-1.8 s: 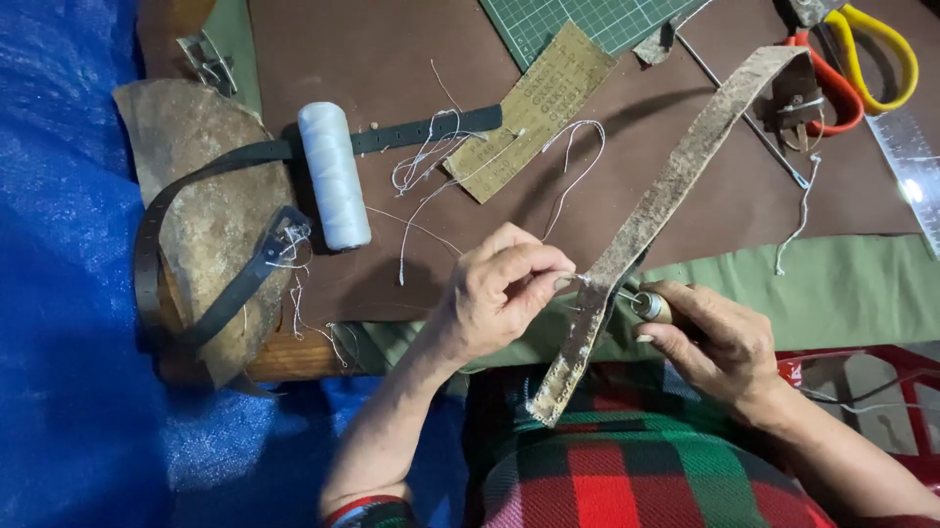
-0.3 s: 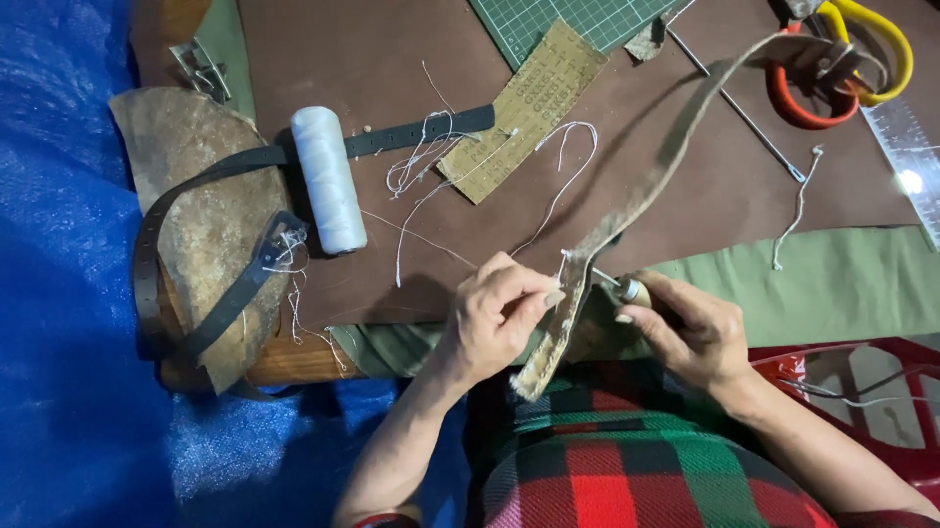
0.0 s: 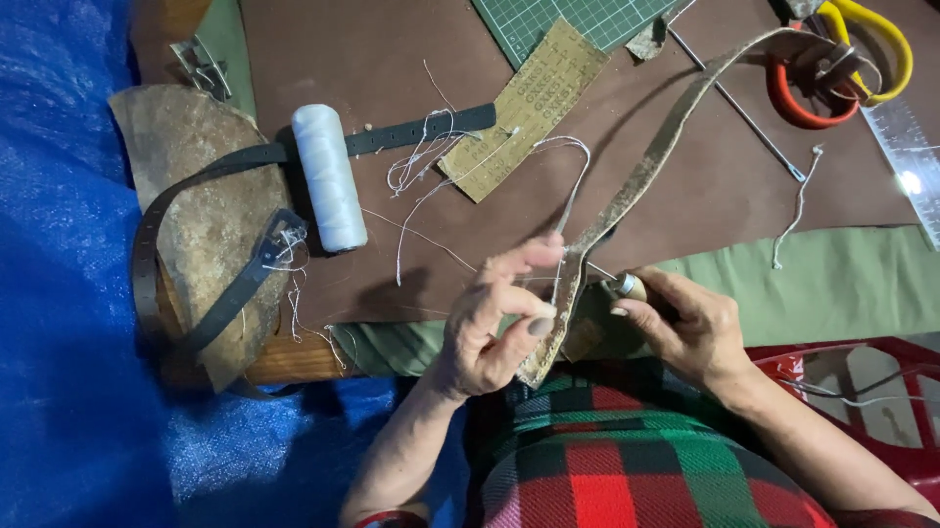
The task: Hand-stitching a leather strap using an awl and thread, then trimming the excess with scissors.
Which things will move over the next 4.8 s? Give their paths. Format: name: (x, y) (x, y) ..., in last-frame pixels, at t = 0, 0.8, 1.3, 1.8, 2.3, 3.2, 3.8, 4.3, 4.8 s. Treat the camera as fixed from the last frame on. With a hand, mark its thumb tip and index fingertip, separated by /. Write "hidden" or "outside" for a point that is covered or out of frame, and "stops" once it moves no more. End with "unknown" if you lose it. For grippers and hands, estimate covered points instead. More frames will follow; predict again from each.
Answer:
brown leather strap: (634, 188) (671, 162) (671, 179) (678, 183) (689, 201) (654, 160) (615, 142) (606, 118) (618, 103)
wooden-handled awl: (632, 287) (625, 285) (631, 301) (638, 315) (642, 312) (646, 277) (629, 266) (631, 249) (629, 247)
small tan leather scrap: (585, 340) (585, 340) (585, 340) (585, 340) (585, 340) (585, 340) (585, 340) (627, 275) (680, 195)
white stitching thread: (573, 194) (571, 194) (566, 203) (564, 204) (564, 199) (554, 187) (557, 184) (556, 173) (554, 170)
left hand: (549, 321)/(558, 311) (596, 278)/(562, 225) (588, 285)/(576, 274) (595, 292)/(582, 287) (584, 270)/(580, 270) (592, 242)/(563, 262) (567, 221)/(542, 242) (560, 212)/(551, 236) (555, 214)/(540, 238)
right hand: (614, 306)/(624, 274) (618, 300)/(625, 273) (629, 319)/(632, 286) (657, 327)/(627, 340) (655, 317)/(635, 344) (631, 307)/(656, 270) (657, 307)/(657, 280) (580, 357)/(565, 336) (692, 182)/(686, 175)

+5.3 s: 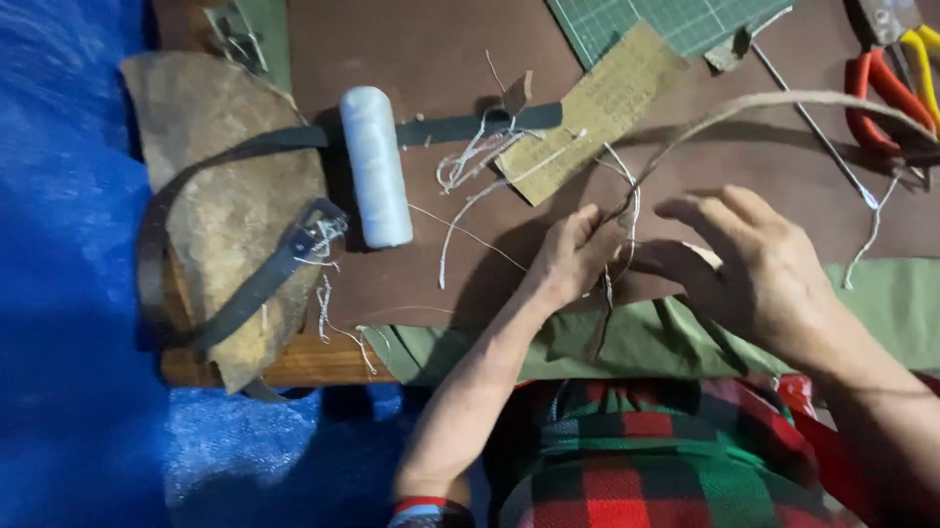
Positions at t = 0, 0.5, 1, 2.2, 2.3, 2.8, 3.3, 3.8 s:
brown leather strap: (679, 135) (702, 141) (672, 156) (678, 153) (651, 148) (641, 172) (639, 171) (654, 154)
wooden-handled awl: (700, 285) (687, 303) (701, 310) (707, 311) (721, 309) (766, 289) (762, 288) (754, 288)
small tan leather scrap: (517, 92) (546, 102) stops
white stitching thread: (632, 183) (639, 173) (637, 159) (639, 160) (655, 194) (572, 273) (561, 209) (591, 199)
left hand: (630, 220)/(607, 243) (641, 231)/(642, 257) (646, 228)/(655, 257) (662, 242)/(656, 248) (652, 249)/(657, 235) (575, 227)/(588, 204) (619, 265)/(598, 255) (625, 261)/(617, 274)
right hand: (651, 254)/(660, 213) (697, 308)/(659, 317) (705, 317)/(677, 331) (719, 331)/(692, 297) (734, 343)/(716, 291) (796, 307)/(784, 287) (794, 310)/(779, 284) (722, 303)/(725, 260)

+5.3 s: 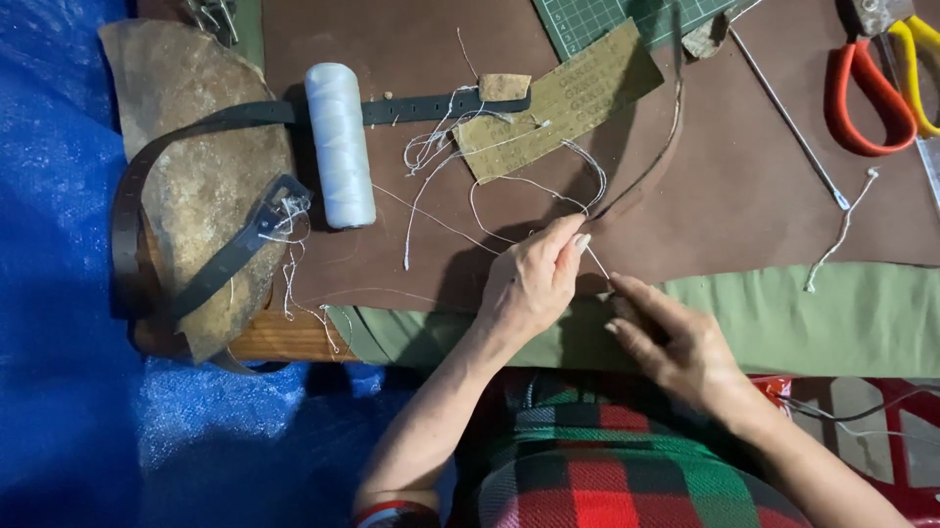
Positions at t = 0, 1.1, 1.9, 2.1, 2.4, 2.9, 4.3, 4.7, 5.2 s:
brown leather strap: (654, 169) (643, 157) (656, 159) (653, 163) (657, 158) (741, 43) (659, 41) (659, 55) (662, 36)
wooden-handled awl: (624, 301) (622, 292) (654, 321) (638, 311) (651, 297) (679, 226) (668, 179) (661, 181) (675, 176)
white stitching thread: (536, 185) (536, 185) (536, 185) (536, 185) (536, 185) hidden (627, 114) (636, 112) (640, 97)
left hand: (580, 236)/(588, 216) (566, 252)/(604, 211) (569, 261)/(610, 216) (569, 253)/(606, 216) (590, 249)/(627, 226) (653, 138)/(699, 114) (609, 112)/(644, 80) (606, 121)/(644, 89) (605, 115)/(643, 72)
right hand: (611, 330)/(611, 278) (614, 319)/(609, 279) (663, 302)/(631, 290) (645, 321)/(632, 286) (640, 314)/(654, 277) (658, 243)/(689, 195) (649, 191)/(670, 150) (667, 177)/(655, 194) (663, 190)/(677, 155)

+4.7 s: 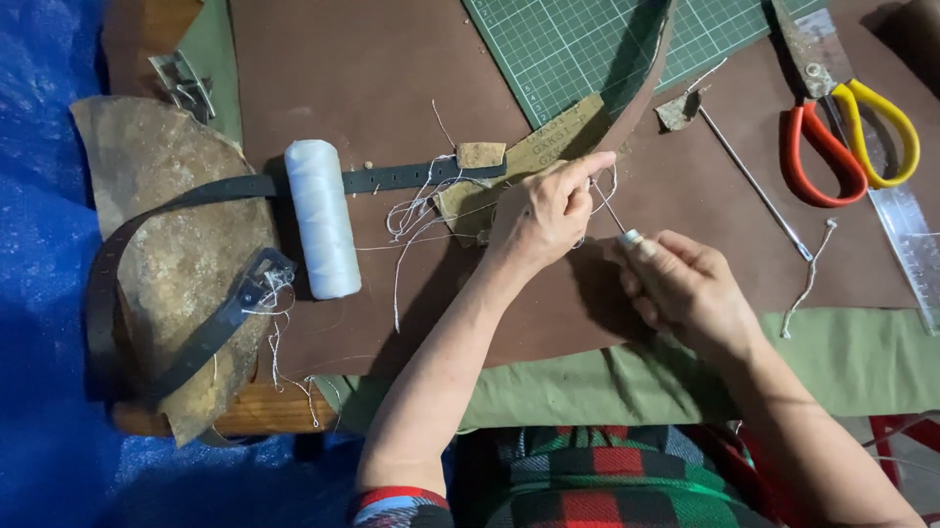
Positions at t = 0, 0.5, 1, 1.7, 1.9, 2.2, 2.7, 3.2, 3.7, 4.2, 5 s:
brown leather strap: (624, 125) (626, 116) (631, 122) (630, 118) (627, 117) (624, 123) (618, 109) (618, 119) (615, 122) (585, 107) (592, 120)
wooden-handled awl: (636, 245) (649, 238) (647, 249) (643, 247) (632, 246) (647, 242) (649, 242) (642, 244) (635, 244) (597, 250) (627, 250)
white stitching thread: (607, 191) (608, 193) (608, 197) (610, 196) (609, 195) (610, 196) (609, 192) (608, 196) (606, 197) (582, 187) (578, 226)
left hand: (580, 184)/(613, 156) (578, 185)/(610, 149) (593, 162)/(595, 163) (589, 154)/(587, 179) (589, 156)/(584, 176) (590, 158)/(585, 178) (583, 172)/(605, 113) (580, 179)/(614, 144) (581, 168)/(609, 141) (565, 158)/(592, 130) (568, 178)/(600, 146)
right hand: (641, 242)/(632, 257) (639, 252)/(649, 217) (659, 248)/(630, 239) (652, 241)/(624, 254) (627, 266)/(631, 239) (645, 248)/(646, 242) (635, 261)/(667, 215) (660, 239)/(653, 270) (638, 252)/(626, 265) (643, 261)/(644, 237) (617, 268)/(631, 221)

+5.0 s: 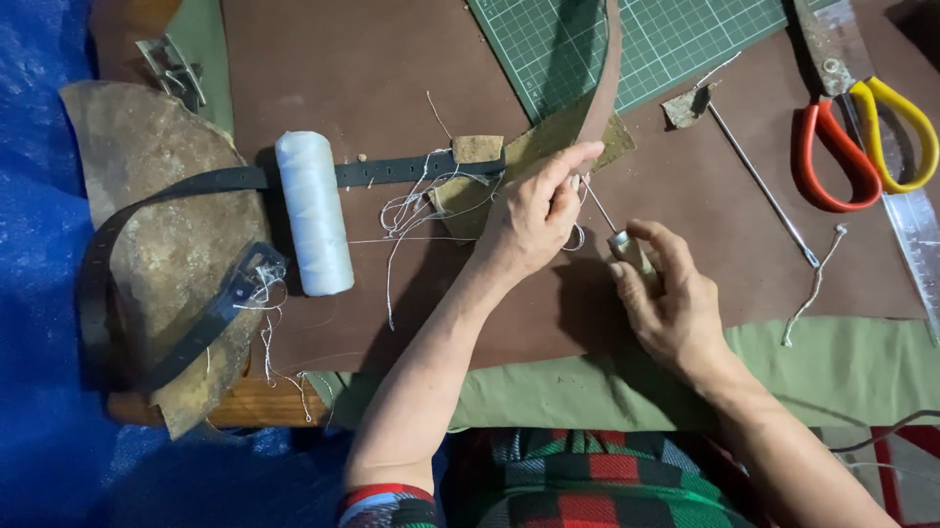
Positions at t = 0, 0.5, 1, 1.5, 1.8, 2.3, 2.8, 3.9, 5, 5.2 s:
white stitching thread: (579, 227) (578, 231) (578, 235) (579, 235) (579, 235) (580, 234) (581, 217) (582, 192) stops
left hand: (569, 177)/(603, 145) (579, 180)/(613, 142) (576, 191)/(601, 149) (575, 190)/(610, 161) (573, 188)/(607, 161) (570, 184)/(605, 151) (580, 169)/(581, 185) (570, 160)/(572, 196) stops
right hand: (617, 272)/(633, 224) (641, 255)/(627, 232) (633, 264)/(646, 229) (634, 268)/(635, 242) (628, 269)/(649, 237) (635, 266)/(649, 236) (626, 268)/(652, 234) (657, 254)/(635, 261) (623, 281)/(643, 260) (625, 281)/(641, 261)

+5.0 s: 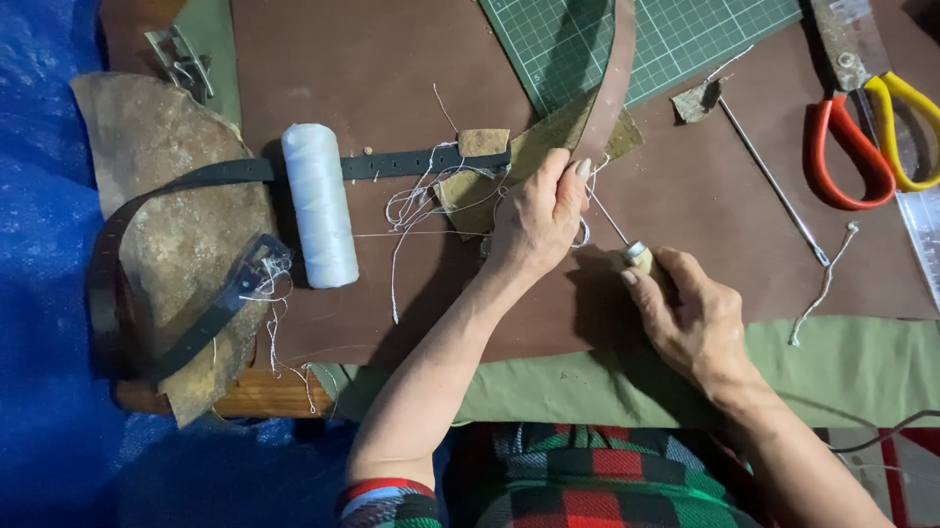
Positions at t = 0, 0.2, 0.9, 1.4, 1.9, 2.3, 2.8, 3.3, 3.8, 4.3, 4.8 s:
wooden-handled awl: (637, 258) (641, 261) (639, 257) (655, 247) (649, 246) (653, 250) (649, 253) (728, 219) (737, 226) stops
left hand: (584, 161)/(583, 185) (583, 163)/(582, 188) (576, 158)/(580, 180) (571, 160)/(578, 169) (570, 158)/(579, 172) (571, 158)/(581, 173) (570, 158)/(580, 182) (565, 156)/(578, 184) (568, 158)/(582, 166) (577, 173)/(582, 150) (566, 174)/(577, 155)
right hand: (628, 278)/(648, 257) (630, 278)/(647, 258) (638, 273)/(650, 247) (649, 263)/(672, 237) (646, 267)/(671, 239) (645, 268)/(668, 240) (649, 275)/(675, 246) (720, 235)/(746, 213) (593, 191)/(598, 168) (595, 182)/(592, 185) (614, 163)/(613, 170)

